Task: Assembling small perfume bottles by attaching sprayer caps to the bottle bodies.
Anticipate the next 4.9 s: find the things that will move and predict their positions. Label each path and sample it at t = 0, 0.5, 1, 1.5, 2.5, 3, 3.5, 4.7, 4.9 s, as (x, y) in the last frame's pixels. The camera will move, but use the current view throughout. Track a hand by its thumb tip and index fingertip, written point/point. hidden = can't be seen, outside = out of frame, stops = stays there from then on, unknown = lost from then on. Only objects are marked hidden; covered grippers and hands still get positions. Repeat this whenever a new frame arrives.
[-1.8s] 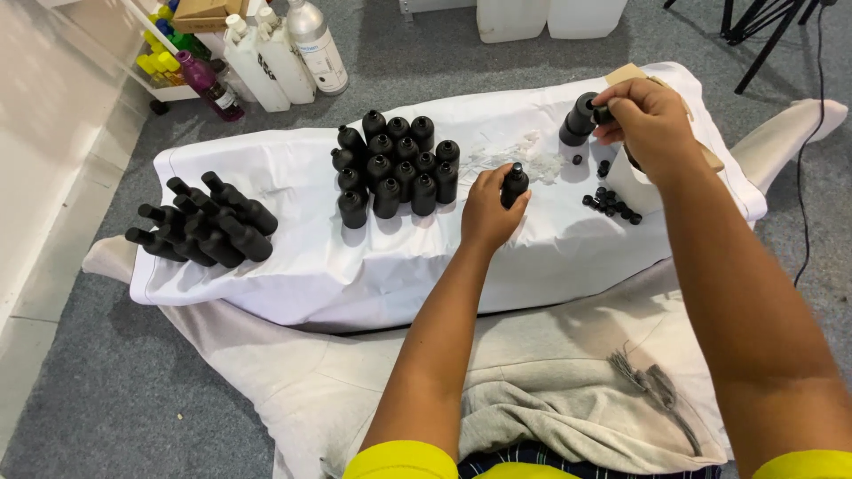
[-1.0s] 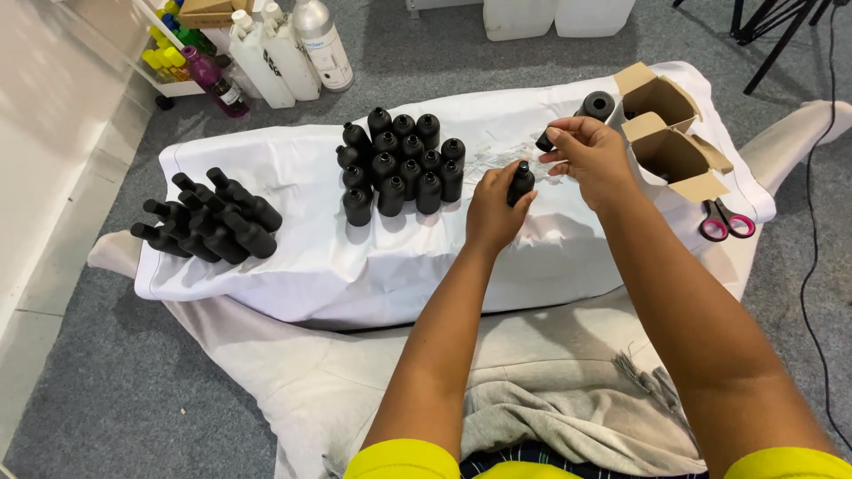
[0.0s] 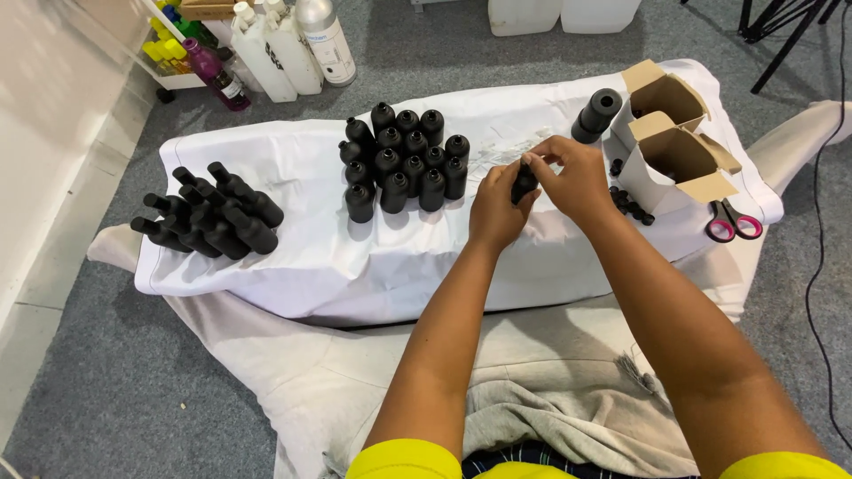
left hand: (538, 193)/(525, 162) (536, 193)/(519, 170) (535, 199)/(519, 174) (531, 199)/(521, 180) (536, 194)/(523, 169) (540, 186)/(533, 178) (533, 190)/(530, 188) (532, 199)/(530, 200) (533, 198)/(522, 206)
right hand: (525, 159)/(529, 157) (526, 157)/(525, 163) (529, 158)/(524, 167) (524, 161)/(519, 169) (541, 152)/(528, 146) (523, 149)/(520, 143) (515, 149)/(522, 154) (541, 76)/(503, 124) (529, 76)/(495, 125)

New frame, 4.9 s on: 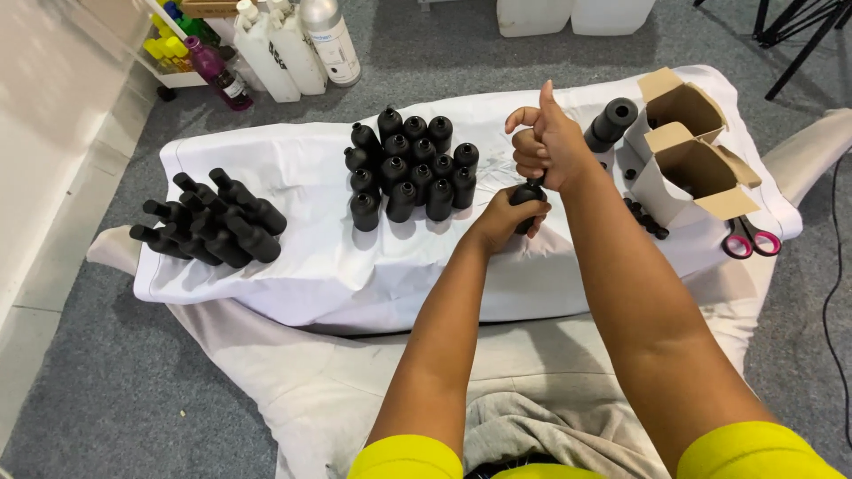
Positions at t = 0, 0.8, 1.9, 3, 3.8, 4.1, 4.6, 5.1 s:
small black bottle cap: (535, 180) (546, 185) (540, 176) (522, 172) (529, 170) (521, 168) (517, 169) (533, 172)
left hand: (547, 206)/(535, 214) (549, 215)/(543, 218) (552, 212)/(543, 218) (540, 196)/(538, 202) (547, 199)/(541, 201) (542, 195)/(534, 191) (544, 196)/(540, 200) (551, 210)/(547, 216)
right hand: (547, 80)/(509, 131) (574, 102)/(533, 128) (545, 122)/(529, 132) (518, 152)/(506, 167) (531, 156)/(507, 168) (516, 152)/(504, 168) (509, 154)/(503, 172) (533, 151)/(507, 165)

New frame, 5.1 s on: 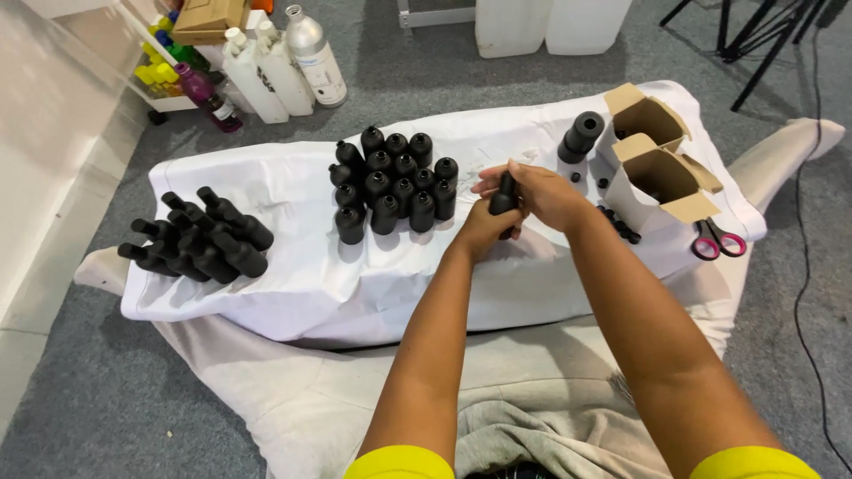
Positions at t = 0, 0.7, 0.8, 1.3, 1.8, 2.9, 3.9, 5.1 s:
small matte black perfume bottle: (503, 208) (500, 205) (499, 205) (503, 204) (506, 205) (502, 204) (495, 201) (336, 198)
small black bottle cap: (507, 182) (502, 183) (501, 184) (508, 179) (512, 181) (505, 182) (497, 180) (335, 168)
left hand: (527, 218)/(523, 223) (519, 214)/(517, 204) (517, 214)/(517, 202) (530, 208)/(522, 209) (528, 215)/(521, 220) (523, 215)/(517, 221) (519, 202)/(517, 209) (358, 211)/(340, 171)
right hand: (505, 162)/(483, 176) (493, 166)/(485, 183) (490, 165)/(483, 182) (521, 157)/(500, 179) (522, 171)/(491, 175) (507, 170)/(488, 176) (496, 165)/(489, 184) (332, 195)/(333, 165)

